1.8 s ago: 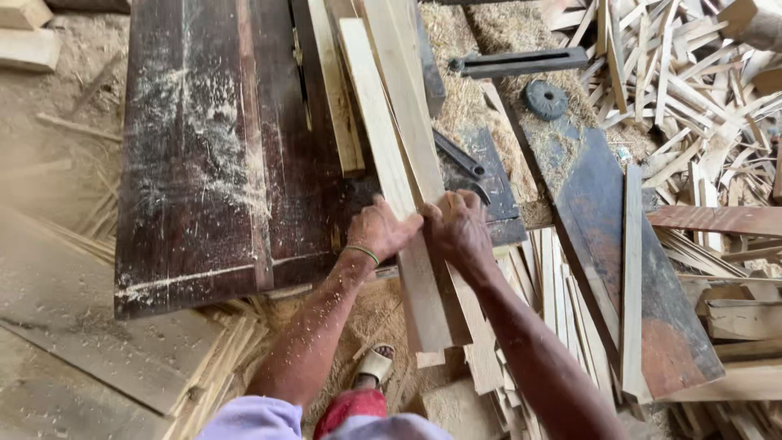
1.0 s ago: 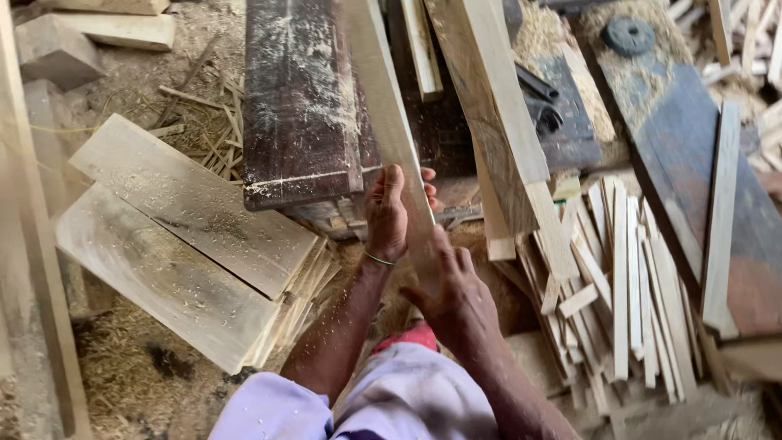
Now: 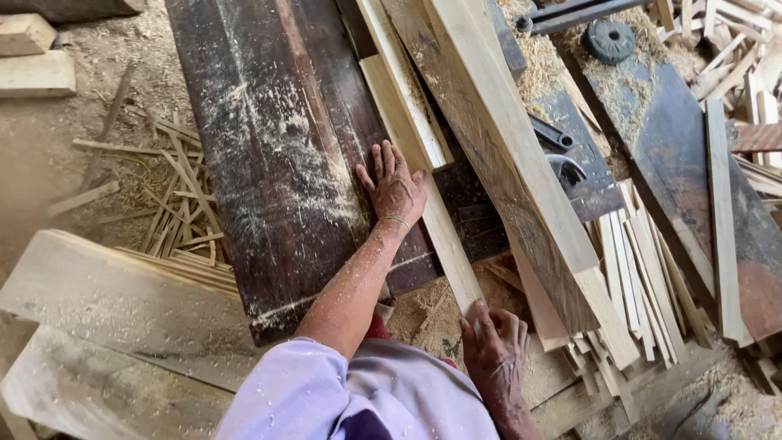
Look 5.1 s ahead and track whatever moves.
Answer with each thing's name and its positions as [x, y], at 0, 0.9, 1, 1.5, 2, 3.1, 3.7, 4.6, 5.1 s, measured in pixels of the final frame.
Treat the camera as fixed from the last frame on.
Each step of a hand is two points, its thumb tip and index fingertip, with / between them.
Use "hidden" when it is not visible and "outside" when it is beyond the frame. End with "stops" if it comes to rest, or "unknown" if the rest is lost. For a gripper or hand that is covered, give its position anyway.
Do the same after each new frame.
short pale wooden slat: [424, 192] [380, 87] [376, 75] [413, 161] [706, 297] [418, 169] [382, 91] [374, 69] [375, 63]
left hand: [420, 172]/[389, 142] [409, 125]/[374, 97] [409, 123]/[374, 94] [460, 234]/[434, 188] [698, 343]/[699, 320] [416, 154]/[385, 124] [419, 162]/[385, 128] [403, 128]/[375, 103] [400, 117]/[373, 90]
right hand: [464, 324]/[480, 302] [416, 194]/[423, 191] [410, 181]/[420, 185] [452, 288]/[473, 281] outside/[691, 405] [460, 293]/[477, 274] [427, 210]/[426, 198] [411, 188]/[426, 186] [415, 185]/[428, 182]

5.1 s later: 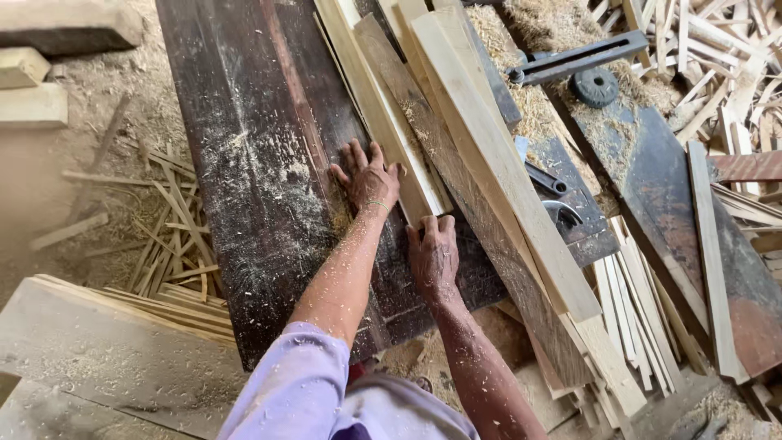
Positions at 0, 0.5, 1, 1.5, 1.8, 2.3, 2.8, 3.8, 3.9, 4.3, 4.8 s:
short pale wooden slat: [373, 110] [429, 266] [691, 311] [694, 238] [679, 227] stops
long brown-faced wooden slat: [470, 202] [470, 202] [461, 193] [471, 215] [472, 235] [483, 269] [497, 338] [447, 291] [444, 284] [422, 240] [397, 171]
narrow greyish wooden slat: [711, 257] [711, 257] [711, 257] [717, 255] [700, 241] [696, 251] stops
thin wood sliver: hidden hidden hidden [447, 322] [462, 321] [516, 399] hidden hidden hidden hidden hidden
left hand: [398, 163]/[371, 137] [446, 330]/[429, 302] [484, 242]/[445, 220] [473, 256]/[444, 233] [481, 257]/[455, 241] [505, 314]/[482, 306] [436, 409]/[434, 392] [430, 240]/[400, 209] [426, 232]/[397, 200] [407, 191]/[380, 162] [407, 183]/[377, 154]
right hand: [413, 230]/[426, 227] [486, 410]/[509, 383] [674, 410]/[700, 414] [686, 321]/[724, 324] [667, 317]/[707, 330] [520, 417]/[543, 378] outside outside outside/[529, 436] [479, 399]/[503, 376] [450, 321]/[473, 303]

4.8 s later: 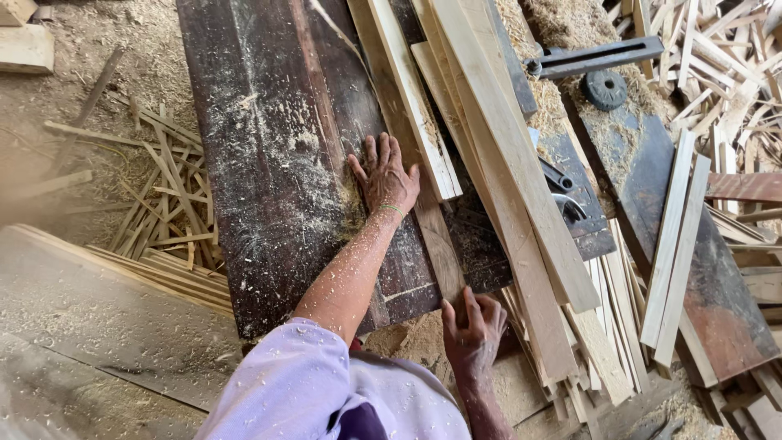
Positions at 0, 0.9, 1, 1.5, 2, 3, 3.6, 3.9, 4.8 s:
long brown-faced wooden slat: [409, 153] [392, 96] [408, 135] [581, 406] [525, 353] [445, 278] [433, 226] [424, 195] [393, 91]
left hand: [416, 167]/[388, 135] [434, 204]/[403, 162] [455, 258]/[428, 204] outside outside [439, 237]/[405, 205] [420, 183]/[392, 153] [422, 170]/[390, 140] [420, 159]/[390, 128]
right hand: [446, 307]/[470, 291] [428, 252]/[453, 249] [443, 301]/[468, 298] outside outside/[566, 424] outside/[514, 432] [480, 402]/[501, 367] [471, 364]/[492, 331] [437, 250]/[457, 224]

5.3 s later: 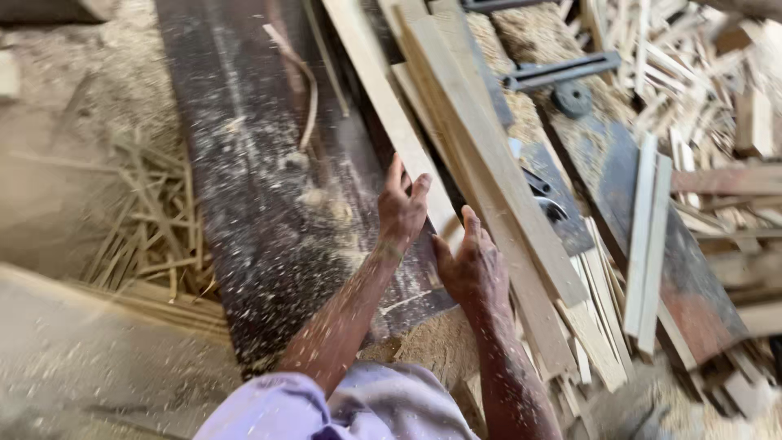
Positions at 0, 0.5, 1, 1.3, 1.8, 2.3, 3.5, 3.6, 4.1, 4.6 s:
long brown-faced wooden slat: [391, 104] [682, 242] [650, 222] [656, 228] stops
long pale yellowish wooden slat: [499, 161] [499, 161] [499, 161] [499, 161] [498, 163] [421, 271] [395, 161] [388, 148] [381, 115] [376, 108]
left hand: [431, 173]/[395, 149] [457, 266]/[440, 232] [440, 264]/[423, 244] [442, 262]/[423, 240] [456, 259]/[447, 245] [413, 214]/[373, 190] [405, 177]/[375, 151] [408, 180]/[376, 153] [409, 181]/[377, 155] [404, 165]/[373, 138]
right hand: [436, 239]/[466, 210] [659, 341]/[695, 337] [627, 304]/[658, 305] [569, 314]/[582, 290] [549, 282]/[548, 281] [509, 407]/[497, 408] [437, 292]/[448, 274] [431, 275]/[442, 259] [416, 240]/[422, 230] [425, 238]/[418, 221]

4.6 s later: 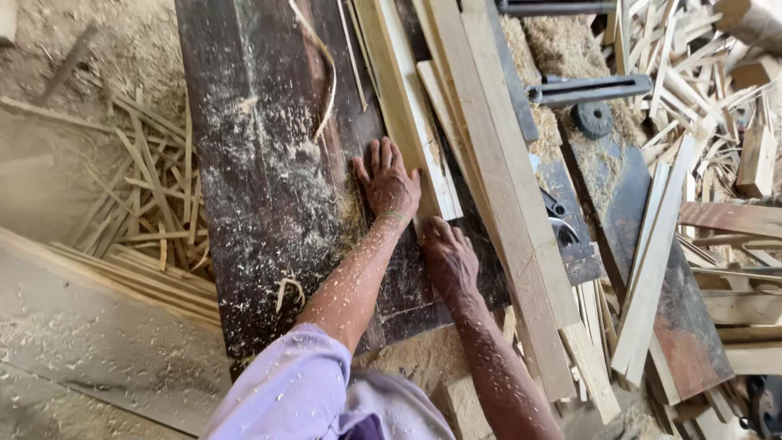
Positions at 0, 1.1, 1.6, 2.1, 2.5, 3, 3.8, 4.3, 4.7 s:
long pale yellowish wooden slat: [397, 104] [671, 420] [441, 283] [426, 236] [416, 197] [405, 156] [412, 176] [627, 291] [628, 269]
left hand: [418, 167]/[388, 135] [638, 426]/[630, 400] [438, 268]/[403, 237] [426, 221]/[399, 189] [422, 199]/[394, 167] [427, 215]/[401, 180] [437, 263]/[415, 226] [425, 359]/[439, 314] [425, 361]/[438, 329]
right hand: [430, 245]/[425, 227] outside outside/[497, 414] [471, 410]/[465, 381] [459, 359]/[454, 332] [447, 305]/[441, 277] [427, 311]/[456, 296] outside [609, 344]/[620, 355]

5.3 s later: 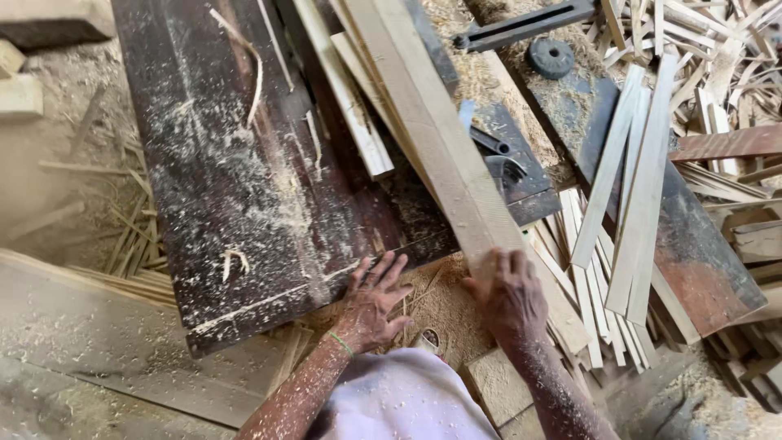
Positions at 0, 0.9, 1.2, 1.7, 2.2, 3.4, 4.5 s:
long pinkish wooden slat: [440, 147] [403, 258] [404, 310] [398, 258] [373, 198] [322, 73] [413, 308]
left hand: [411, 322]/[410, 286] [365, 250]/[358, 218] [397, 257]/[357, 226] [385, 207]/[354, 178] [365, 162]/[334, 132] [368, 127]/[348, 130] [360, 215]/[342, 185]
right hand: [467, 276]/[497, 252] outside/[488, 427] outside [468, 439]/[486, 412] [442, 370]/[444, 354] [364, 183]/[382, 181] outside/[516, 429]

